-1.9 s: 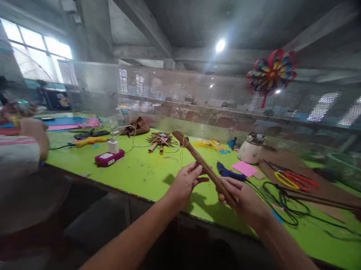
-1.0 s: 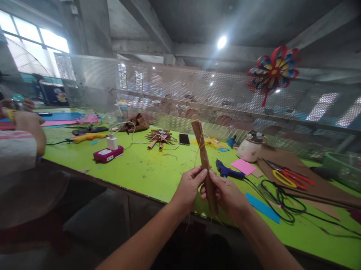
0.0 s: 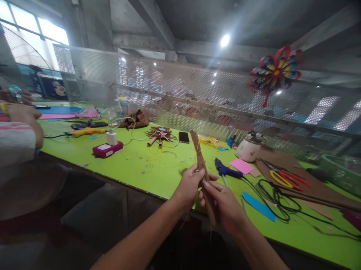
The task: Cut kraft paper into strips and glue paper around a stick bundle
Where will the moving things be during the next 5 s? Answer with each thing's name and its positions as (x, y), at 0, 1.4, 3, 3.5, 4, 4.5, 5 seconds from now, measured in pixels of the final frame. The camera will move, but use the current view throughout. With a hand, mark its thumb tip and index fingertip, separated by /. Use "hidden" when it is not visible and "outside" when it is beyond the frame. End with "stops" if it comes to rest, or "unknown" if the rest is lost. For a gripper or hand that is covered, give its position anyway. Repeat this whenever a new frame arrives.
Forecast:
brown kraft paper stick bundle (mini broom): (204, 177) (190, 134) (197, 176) (197, 175) (193, 170) (201, 172) (201, 178)
yellow string: (196, 156) (189, 141) (219, 168) (293, 149) (211, 191) (232, 198) (218, 197)
left hand: (208, 170)/(208, 170) (189, 151)/(192, 142) (198, 174)/(203, 171) (199, 187)/(199, 177) (195, 181)/(192, 170) (201, 184)/(203, 170) (209, 177)/(210, 172)
right hand: (203, 181)/(200, 190) (224, 212)/(213, 208) (250, 155)/(249, 155) unknown

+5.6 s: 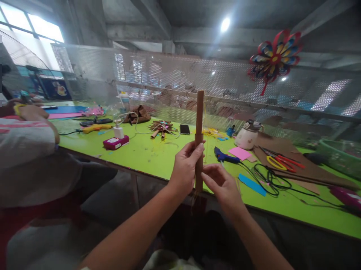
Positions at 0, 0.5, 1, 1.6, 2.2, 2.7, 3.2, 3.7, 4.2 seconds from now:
brown kraft paper stick bundle (mini broom): (199, 150) (194, 152) (192, 155) (204, 165) (197, 169) (187, 174) (188, 176) (190, 170) (209, 157)
yellow string: (202, 167) (199, 166) (198, 170) (197, 176) (211, 232) (208, 236) (207, 177) (206, 197) (202, 215)
left hand: (205, 145)/(205, 142) (198, 144)/(200, 143) (198, 148)/(198, 145) (199, 145)/(208, 146) (199, 151)/(204, 149) (187, 157)/(194, 155) (186, 159)/(193, 156) (194, 153)/(192, 155) (229, 151)/(220, 151)
right hand: (203, 176)/(205, 172) (199, 176)/(194, 178) (192, 184)/(189, 189) (207, 188)/(202, 197) (207, 191)/(202, 205) (213, 192)/(208, 198) (226, 199)/(219, 209) (212, 210)/(213, 216) (202, 190)/(192, 174)

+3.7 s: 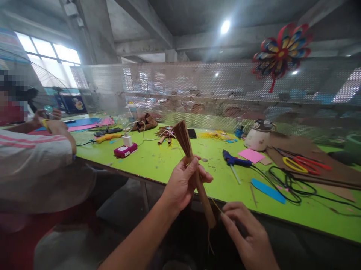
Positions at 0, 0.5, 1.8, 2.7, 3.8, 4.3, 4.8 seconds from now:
brown kraft paper stick bundle (mini broom): (196, 176) (215, 162) (191, 178) (197, 200) (170, 219) (177, 199) (179, 154)
yellow string: (215, 205) (211, 226) (222, 258) hidden (212, 209) (220, 210) (189, 173)
left hand: (199, 159)/(198, 160) (235, 157)/(226, 156) (188, 164)/(189, 164) (198, 204)/(207, 201) (191, 232)/(191, 235) (185, 203)/(193, 207) (188, 155)/(184, 159)
right hand: (223, 219)/(225, 226) (210, 198)/(199, 180) (211, 202)/(206, 209) (229, 210)/(224, 225) (210, 180)/(209, 184) (235, 206)/(227, 219) (260, 182)/(261, 191)

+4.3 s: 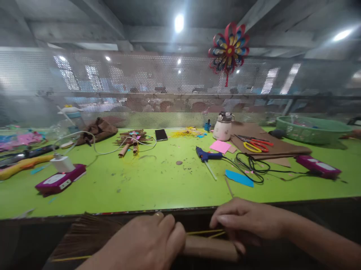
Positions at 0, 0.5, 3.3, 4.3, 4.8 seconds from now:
brown kraft paper stick bundle (mini broom): (148, 241) (146, 171) (145, 155) (146, 158) (148, 157)
red utility knife: (261, 141) (261, 141) (199, 188) (206, 188) (203, 182)
yellow string: (204, 233) (162, 191) (159, 157) hidden hidden
left hand: (160, 241)/(172, 244) (158, 168)/(153, 175) (158, 152)/(156, 153) (159, 154)/(157, 157) (161, 156)/(159, 157)
right hand: (220, 222)/(213, 239) (235, 179)/(237, 187) (218, 193)/(195, 185) (221, 193)/(201, 184) (225, 191)/(204, 183)

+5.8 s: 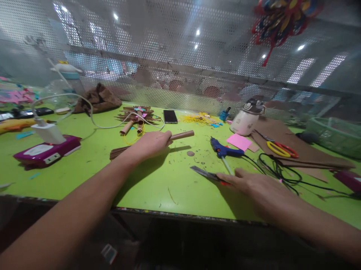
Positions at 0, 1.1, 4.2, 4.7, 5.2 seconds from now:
red utility knife: (213, 178) (208, 170) (235, 199) (241, 218) (233, 210)
right hand: (255, 196)/(223, 182) (231, 182)/(216, 173) (280, 226)/(247, 208) (273, 230)/(237, 210) unknown

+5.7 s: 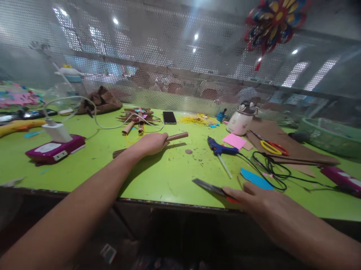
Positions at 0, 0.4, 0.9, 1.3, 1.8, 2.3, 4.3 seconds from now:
brown kraft paper stick bundle (mini broom): (151, 143) (151, 142) (154, 142) (153, 143) (152, 140) (145, 127) (190, 124)
red utility knife: (219, 191) (220, 190) (209, 182) (224, 190) (260, 170) (244, 155) (316, 172)
left hand: (170, 141)/(166, 142) (169, 141)/(165, 141) (171, 142)/(167, 142) (173, 141)/(166, 144) (168, 139)/(164, 140) (157, 128)/(154, 128) (217, 137)/(207, 138)
right hand: (246, 197)/(221, 187) (245, 196)/(221, 185) (248, 199)/(221, 188) (249, 198)/(222, 184) (270, 179)/(258, 167) (252, 164)/(245, 156) outside/(270, 65)

